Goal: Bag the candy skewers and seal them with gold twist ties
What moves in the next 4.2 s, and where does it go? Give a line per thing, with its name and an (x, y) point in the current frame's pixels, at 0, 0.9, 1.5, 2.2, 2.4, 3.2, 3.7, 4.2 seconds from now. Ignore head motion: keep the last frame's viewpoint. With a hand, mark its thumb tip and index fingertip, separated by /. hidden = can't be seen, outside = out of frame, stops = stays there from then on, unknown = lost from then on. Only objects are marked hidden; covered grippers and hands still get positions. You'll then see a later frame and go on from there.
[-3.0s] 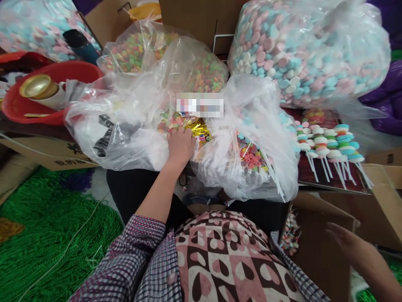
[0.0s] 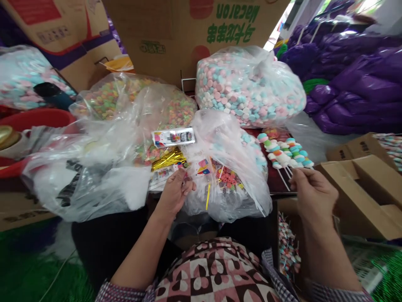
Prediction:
clear printed candy wrapper: (198, 169) (207, 187) (215, 196) (204, 174) (198, 173) (200, 167) (199, 169) (197, 172)
blue-tipped marshmallow skewer: (274, 152) (240, 187) (226, 195) (212, 183) (208, 181) (204, 173) (205, 175) (200, 176)
left hand: (185, 166)/(185, 181) (195, 177)/(194, 190) (206, 183)/(202, 190) (208, 180)/(209, 183) (208, 184)/(209, 181) (213, 184)/(213, 186) (213, 193)/(205, 206) (205, 192)/(204, 199)
right hand: (291, 169)/(289, 170) (267, 192)/(267, 191) (253, 197)/(254, 210) (234, 200)/(229, 203) (228, 196)/(224, 203) (219, 198)/(216, 203) (218, 198)/(215, 205) (214, 197)/(213, 204)

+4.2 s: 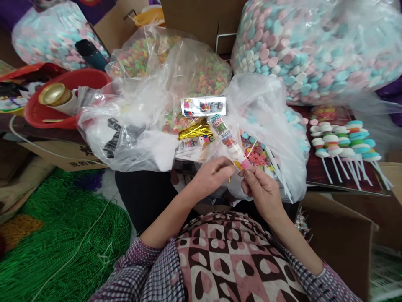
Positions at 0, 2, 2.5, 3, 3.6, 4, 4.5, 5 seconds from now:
clear printed candy wrapper: (228, 142) (248, 160) (246, 159) (238, 152) (226, 141) (218, 144) (216, 139) (217, 139)
blue-tipped marshmallow skewer: (231, 147) (248, 161) (245, 160) (237, 153) (226, 142) (218, 144) (216, 139) (217, 139)
left hand: (235, 163)/(231, 170) (245, 169)/(243, 170) (242, 165)/(237, 178) (232, 163)/(232, 171) (228, 159)/(223, 169) (231, 163)/(228, 169) (236, 146)/(237, 144) (236, 154)/(235, 160)
right hand: (244, 170)/(240, 178) (266, 135)/(260, 135) (261, 134)/(256, 135) (256, 138)/(257, 127) (229, 174)/(226, 179) (237, 168)/(231, 170) (234, 173)/(226, 171) (231, 172)/(226, 180)

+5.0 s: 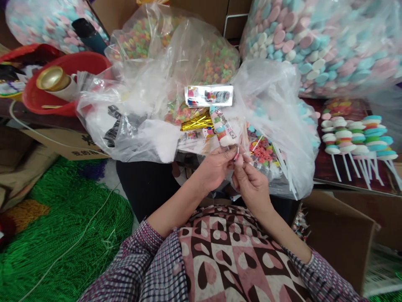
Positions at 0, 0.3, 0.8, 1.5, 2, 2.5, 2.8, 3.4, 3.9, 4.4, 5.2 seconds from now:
clear printed candy wrapper: (222, 130) (215, 126) (212, 135) (238, 149) (240, 150) (239, 154) (237, 156) (223, 147) (213, 137) (198, 130) (197, 132)
blue-tipped marshmallow skewer: (222, 130) (215, 127) (214, 137) (238, 149) (240, 150) (239, 154) (237, 156) (223, 147) (214, 138) (198, 131) (198, 134)
left hand: (242, 147)/(241, 154) (234, 134)/(235, 149) (242, 141)/(246, 152) (235, 167)/(238, 168) (234, 167)/(237, 171) (234, 170)/(238, 176) (232, 170)/(236, 176) (224, 162)/(227, 168) (218, 155)/(219, 165) (201, 137)/(215, 148) (207, 138)/(215, 143)
right hand: (235, 165)/(230, 174) (234, 165)/(230, 170) (234, 168)/(228, 169) (270, 147)/(271, 130) (259, 150)/(248, 137) (247, 151)/(245, 140) (243, 151)/(244, 143) (227, 130)/(222, 115) (207, 144)/(214, 115) (211, 168)/(210, 168) (209, 167)/(209, 171)

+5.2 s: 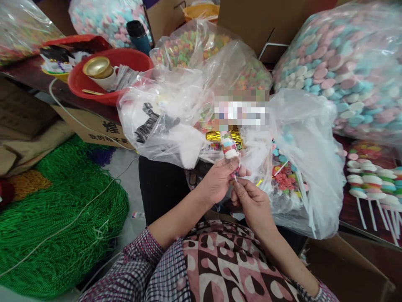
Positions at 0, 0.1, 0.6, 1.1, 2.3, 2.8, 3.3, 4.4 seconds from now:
clear printed candy wrapper: (229, 145) (230, 145) (206, 134) (211, 141) (209, 141) (210, 140) (221, 139) (241, 148)
blue-tipped marshmallow skewer: (229, 147) (230, 147) (206, 136) (211, 142) (209, 143) (210, 142) (221, 141) (240, 150)
gold twist tie: hidden hidden hidden hidden hidden (225, 133) (220, 157) (227, 164)
left hand: (243, 155)/(244, 160) (246, 158)/(247, 161) (216, 153)/(218, 152) (218, 163)/(216, 159) (221, 156)/(219, 156) (220, 158)/(219, 155) (223, 152)/(219, 164) (232, 158)/(226, 181)
right hand: (233, 182)/(230, 185) (232, 182)/(230, 189) (244, 144)/(239, 143) (226, 133)/(224, 138) (233, 127)/(229, 132) (228, 137)/(227, 141) (226, 158)/(223, 161) (230, 166)/(226, 155)

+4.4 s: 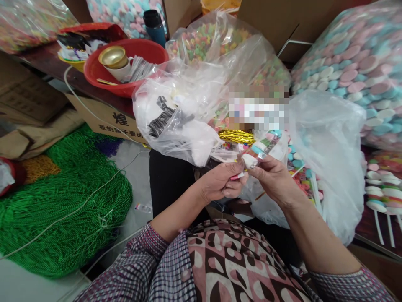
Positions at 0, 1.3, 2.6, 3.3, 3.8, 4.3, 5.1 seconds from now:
clear printed candy wrapper: (261, 148) (263, 147) (254, 143) (283, 165) (265, 141) (260, 142) (254, 138)
blue-tipped marshmallow skewer: (259, 150) (261, 150) (253, 145) (279, 167) (263, 144) (258, 145) (253, 139)
gold twist tie: (244, 164) (249, 167) (241, 160) (256, 184) (249, 162) (246, 161) (246, 155)
left hand: (251, 158)/(241, 181) (252, 157)/(241, 185) (247, 157)/(242, 166) (257, 178)/(248, 194) (249, 158)/(244, 170) unknown
right hand: (247, 167)/(241, 155) (249, 169)/(248, 167) (249, 163)/(250, 168) (255, 181)/(248, 173) (251, 160)/(251, 164) (252, 161)/(250, 165) (251, 157)/(248, 160)

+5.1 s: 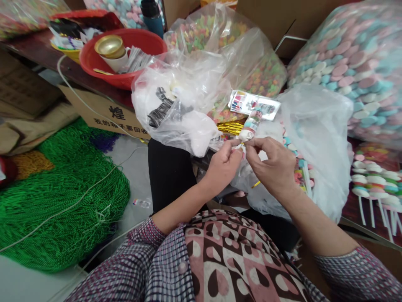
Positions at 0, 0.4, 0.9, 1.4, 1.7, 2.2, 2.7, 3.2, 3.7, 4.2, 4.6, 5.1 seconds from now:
clear printed candy wrapper: (251, 127) (252, 173) (244, 122) (248, 131) (300, 231) (357, 281) hidden hidden hidden hidden hidden hidden
blue-tipped marshmallow skewer: (250, 128) (252, 173) (244, 122) (247, 131) (300, 231) (357, 281) hidden hidden hidden hidden hidden hidden
white-tipped marshmallow skewer: hidden hidden hidden hidden hidden (381, 173) (381, 173) (388, 167) (271, 168) (300, 160) (312, 148) (269, 113)
right hand: (248, 145)/(245, 148) (246, 145)/(247, 149) (253, 143)/(249, 148) (251, 154)/(251, 159) (298, 186)/(289, 188) (376, 280)/(375, 287) (378, 199)/(374, 201) (378, 193)/(365, 198) (274, 188)/(264, 189) (296, 184)/(289, 187) (291, 174)/(288, 176) (262, 131)/(260, 135)

